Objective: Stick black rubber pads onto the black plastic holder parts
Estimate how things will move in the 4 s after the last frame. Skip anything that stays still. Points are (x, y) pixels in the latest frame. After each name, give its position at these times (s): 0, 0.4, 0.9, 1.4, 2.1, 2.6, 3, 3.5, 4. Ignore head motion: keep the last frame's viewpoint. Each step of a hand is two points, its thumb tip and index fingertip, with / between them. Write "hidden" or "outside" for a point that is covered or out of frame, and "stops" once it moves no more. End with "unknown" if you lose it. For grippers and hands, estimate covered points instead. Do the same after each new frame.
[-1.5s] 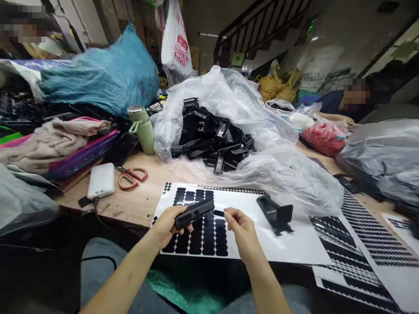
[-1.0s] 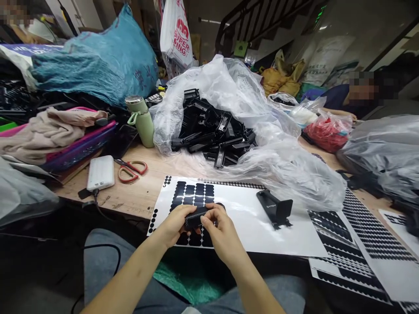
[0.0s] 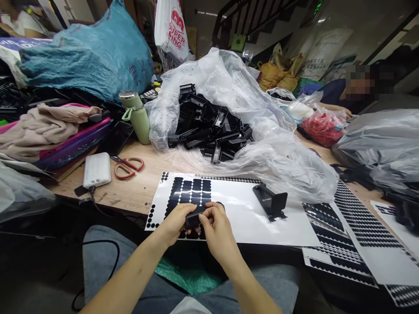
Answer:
black plastic holder part: (194, 217) (214, 236) hidden hidden hidden hidden hidden hidden hidden
black plastic holder part: hidden hidden (208, 147) (115, 186) (170, 200) (190, 202) (194, 201) (196, 203) (188, 205)
left hand: (200, 205)/(199, 214) (207, 189)/(207, 197) (214, 154)/(206, 149) (120, 192)/(115, 182) (177, 207)/(177, 191) (190, 208)/(189, 195) (195, 206)/(192, 195) (195, 211)/(194, 195) (193, 212)/(195, 197)
right hand: (203, 214)/(203, 221) (219, 242)/(225, 233) (217, 237)/(219, 237) (152, 207)/(152, 206) (184, 195)/(184, 200) (208, 198)/(211, 194) (217, 210)/(221, 207) (215, 204)/(213, 208) (195, 205)/(194, 210)

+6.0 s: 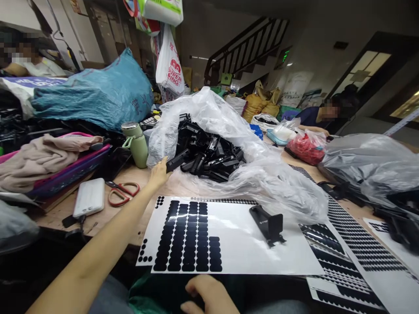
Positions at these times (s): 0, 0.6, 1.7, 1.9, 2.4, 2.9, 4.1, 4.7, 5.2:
black plastic holder part: (177, 160) (139, 184) (165, 229) (166, 229) (178, 231) (176, 230) (169, 235) stops
left hand: (172, 171)/(169, 159) (141, 190)/(138, 183) (170, 233)/(170, 217) (172, 232)/(172, 218) (175, 237)/(175, 223) (175, 237)/(174, 225) (174, 243)/(178, 225) stops

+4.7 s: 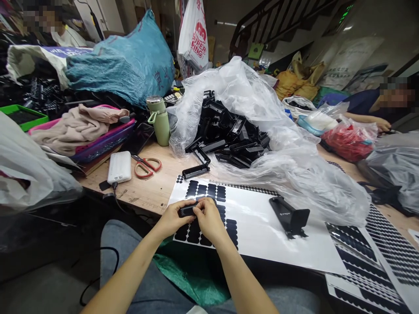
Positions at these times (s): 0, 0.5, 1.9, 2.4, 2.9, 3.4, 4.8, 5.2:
black plastic holder part: (196, 172) (196, 172) (156, 187) (166, 198) (177, 200) (194, 209) (200, 211) (204, 217)
left hand: (194, 217)/(197, 202) (194, 217)/(196, 202) (149, 182)/(153, 181) (164, 190)/(168, 190) (170, 191)/(173, 192) (188, 199)/(190, 202) (193, 201)/(194, 201) (198, 207)/(198, 207)
right hand: (197, 208)/(196, 212) (198, 208)/(196, 211) (180, 182)/(178, 185) (179, 192)/(177, 196) (190, 189)/(197, 181) (241, 193)/(292, 154) (226, 208)/(225, 213) (227, 214)/(227, 217)

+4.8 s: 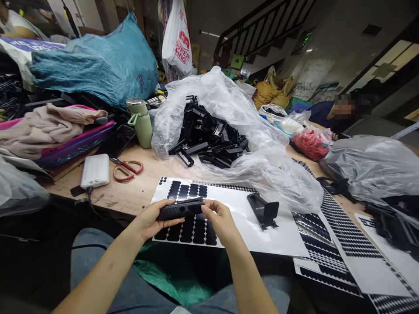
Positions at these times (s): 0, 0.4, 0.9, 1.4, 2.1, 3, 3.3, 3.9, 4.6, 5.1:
black plastic holder part: (181, 209) (184, 215) (187, 217) (189, 219) hidden hidden hidden hidden hidden hidden
black plastic holder part: (185, 158) (185, 158) (185, 158) (185, 158) (185, 158) (148, 207) (160, 213) (186, 214) (190, 215) (190, 228)
left hand: (174, 201)/(175, 202) (179, 206)/(179, 207) (181, 209)/(181, 209) (182, 210)/(182, 211) (181, 158)/(187, 158) (153, 197)/(156, 200) (166, 202)/(167, 206) (188, 207)/(186, 210) (192, 208)/(189, 211) (195, 217)/(192, 220)
right hand: (204, 205)/(205, 210) (206, 211)/(206, 214) (208, 213)/(209, 217) (210, 215)/(211, 217) (210, 288)/(210, 254) (164, 201)/(163, 206) (172, 204)/(171, 209) (214, 216)/(216, 216) (216, 216)/(215, 220) (212, 222)/(213, 227)

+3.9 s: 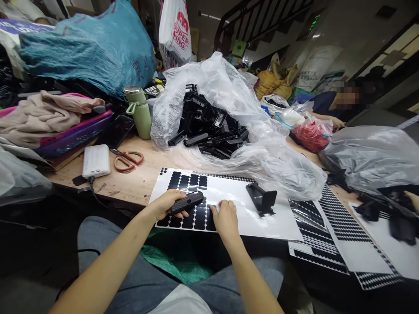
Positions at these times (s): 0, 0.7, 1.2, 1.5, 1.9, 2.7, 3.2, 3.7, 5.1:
black plastic holder part: (187, 202) (191, 204) (192, 214) (192, 217) (191, 218) hidden hidden hidden hidden
black plastic holder part: (176, 139) (176, 139) (176, 139) (176, 139) (176, 139) (173, 129) (171, 123) (129, 159) (171, 189)
white sheet of oblong black pads: (228, 206) (228, 206) (228, 206) (228, 206) (228, 206) (228, 206) (227, 201) (224, 200) (228, 195)
left hand: (189, 196)/(187, 198) (193, 196)/(190, 199) (196, 204)/(193, 208) (196, 206)/(192, 210) (196, 208)/(192, 211) (183, 143)/(183, 142) (171, 131)/(172, 131) (130, 161)/(130, 165) (165, 185)/(168, 190)
right hand: (214, 204)/(216, 204) (216, 203)/(215, 207) (212, 209)/(213, 214) (211, 211)/(212, 215) (212, 211)/(212, 216) (209, 255)/(208, 242) (209, 189)/(215, 178) (159, 174)/(158, 174) (218, 218)/(210, 213)

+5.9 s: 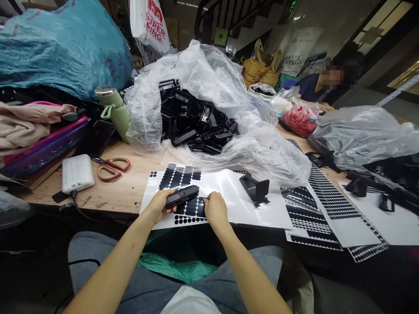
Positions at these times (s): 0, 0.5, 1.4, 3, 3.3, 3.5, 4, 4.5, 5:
black plastic holder part: (182, 195) (181, 197) (181, 211) hidden hidden hidden hidden hidden hidden
black plastic holder parts: (184, 137) (184, 137) (184, 137) (183, 134) (153, 148) (140, 171) (144, 182) (166, 182) (167, 185)
left hand: (176, 190)/(178, 195) (176, 190)/(177, 195) (185, 198)/(183, 206) (185, 139)/(181, 130) (154, 150)/(153, 141) (137, 172)/(141, 165) (137, 178)/(143, 181) (166, 174)/(174, 183) (168, 179)/(174, 184)
right hand: (207, 198)/(206, 199) (204, 198)/(202, 201) (191, 206)/(190, 212) (202, 228)/(204, 226) (146, 212)/(145, 210) (145, 218)/(143, 214) (141, 221)/(140, 222) (177, 179)/(177, 184) (177, 181)/(177, 185)

